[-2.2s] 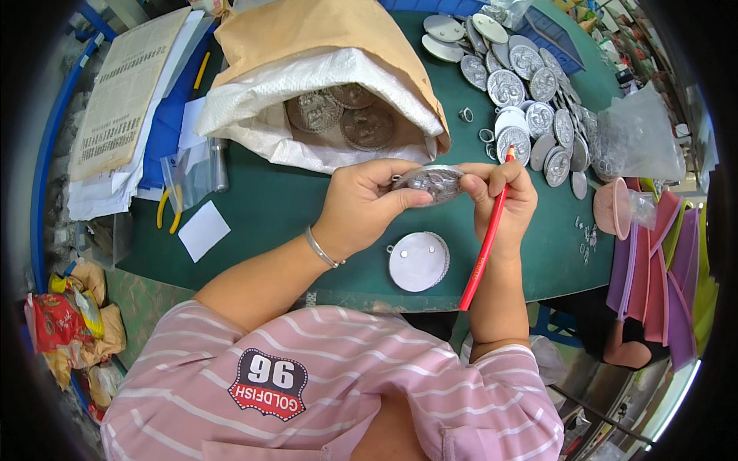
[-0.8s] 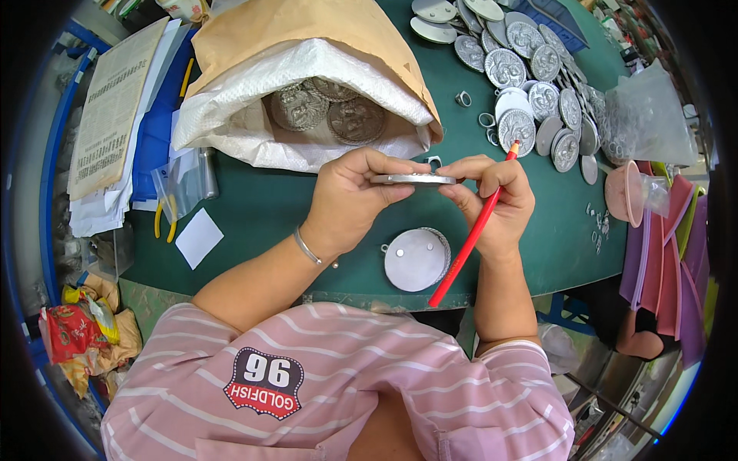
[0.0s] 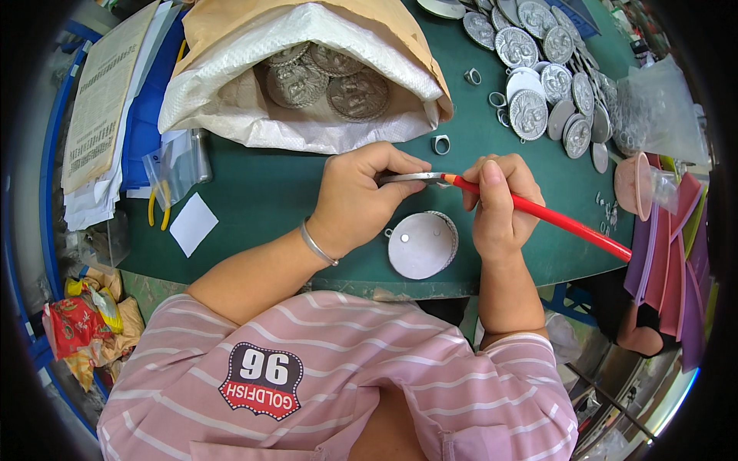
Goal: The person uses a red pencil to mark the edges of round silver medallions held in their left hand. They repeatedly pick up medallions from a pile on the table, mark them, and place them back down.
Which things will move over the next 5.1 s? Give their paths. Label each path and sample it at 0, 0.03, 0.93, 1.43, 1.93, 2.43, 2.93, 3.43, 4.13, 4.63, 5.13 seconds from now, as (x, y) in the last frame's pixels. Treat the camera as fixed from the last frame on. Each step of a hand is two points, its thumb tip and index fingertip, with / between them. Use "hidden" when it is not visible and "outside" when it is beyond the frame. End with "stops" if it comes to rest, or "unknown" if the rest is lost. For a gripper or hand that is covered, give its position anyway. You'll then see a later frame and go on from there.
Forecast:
red pencil: (540, 212) (539, 212) (524, 222) (549, 207) (532, 203) (516, 202) (525, 199) (519, 189) (528, 214) (539, 234) (536, 235)
round silver medallion: (413, 177) (413, 178) (415, 173) (429, 158) (431, 173) (430, 166) (442, 162) (426, 169) stops
left hand: (418, 185)/(416, 173) (419, 186)/(417, 175) (416, 185)/(418, 166) (423, 169)/(421, 150) (424, 180)/(424, 166) (412, 176)/(418, 159) (417, 173)/(414, 153) (415, 178)/(410, 158) (418, 180)/(409, 161) (407, 180)/(411, 161) unknown
right hand: (485, 162)/(475, 184) (483, 163)/(475, 184) (458, 163)/(460, 168) (507, 132)/(495, 139) (463, 153)/(479, 165) (475, 160)/(490, 146) (468, 168)/(513, 165) (483, 135)/(488, 120) (479, 160)/(486, 172) (518, 192)/(515, 198) (506, 194)/(509, 197)

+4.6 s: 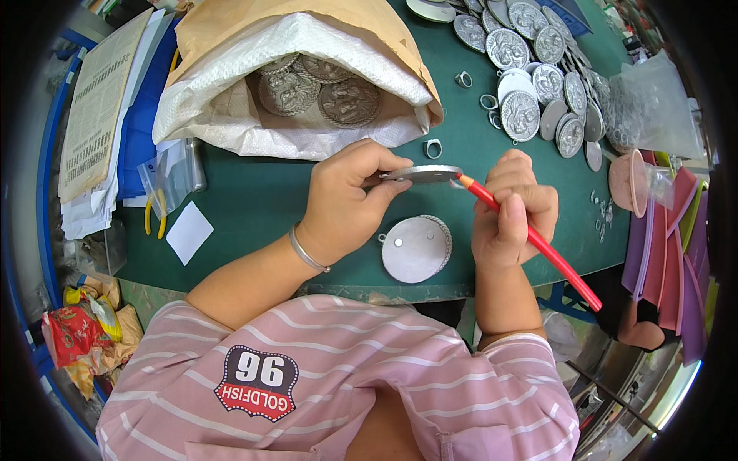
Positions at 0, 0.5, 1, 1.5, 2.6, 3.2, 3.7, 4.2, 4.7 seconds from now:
red pencil: (532, 235) (529, 236) (520, 240) (516, 240) (500, 247) (512, 241) (502, 231) (503, 223) (518, 205)
round silver medallion: (421, 174) (420, 176) (418, 178) (412, 180) (403, 181) (403, 180) (408, 177) (409, 178) (411, 169)
right hand: (510, 194)/(507, 200) (498, 197)/(501, 199) (477, 194)/(485, 202) (469, 195)/(481, 202) (449, 193)/(462, 200) (466, 195)/(475, 200) (458, 185)/(465, 189) (461, 179)/(463, 184) (502, 148)/(489, 140)

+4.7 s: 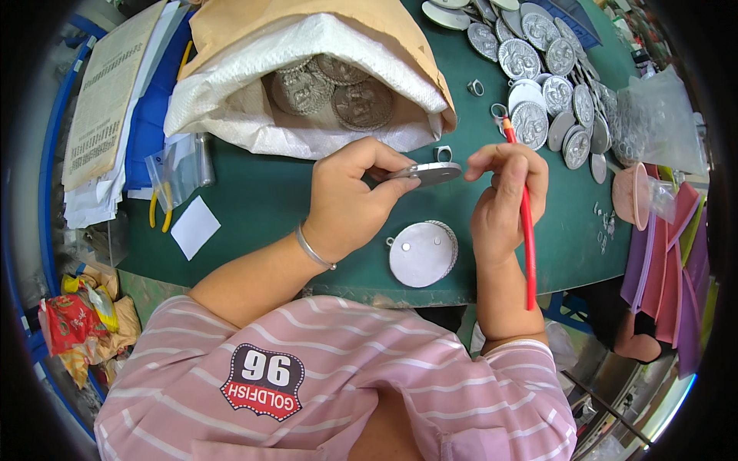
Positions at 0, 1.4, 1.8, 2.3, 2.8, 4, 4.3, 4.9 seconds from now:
red pencil: (526, 214) (571, 203) (519, 144) (519, 232) (499, 214) (499, 211) (473, 215) (474, 217)
round silver medallion: (422, 174) hidden (303, 89) stops
round silver medallion: (529, 124) (529, 124) (533, 118) (434, 169) (423, 180) (424, 170) (417, 167) (439, 163)
left hand: (408, 178)/(404, 171) (273, 30)/(289, 13) (399, 143)/(406, 125) (415, 155)/(432, 124) (429, 181)/(428, 153) (420, 159)/(436, 156) (406, 152)/(425, 156) (405, 139)/(440, 166)
right hand: (513, 158)/(500, 149) (558, 150)/(571, 158) (518, 131)/(539, 120) (491, 188)/(518, 190) (462, 161)/(492, 167) (476, 166)/(506, 168) (436, 193)/(479, 192) (447, 176)/(480, 188)

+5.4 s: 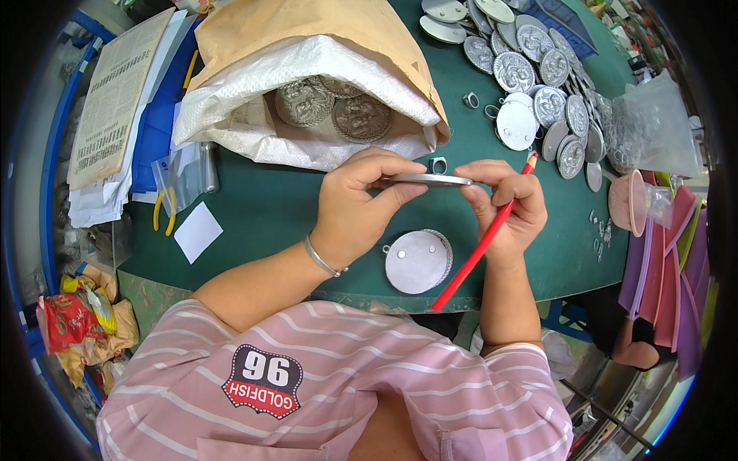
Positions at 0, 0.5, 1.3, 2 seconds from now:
red pencil: (488, 236) (478, 229) (500, 224) (508, 225)
left hand: (416, 190)/(420, 169) (424, 189)/(415, 166) (408, 161)/(415, 156) (399, 143)/(430, 163)
right hand: (460, 188)/(497, 198) (450, 188)/(486, 194) (466, 176)/(497, 177) (472, 172)/(501, 180)

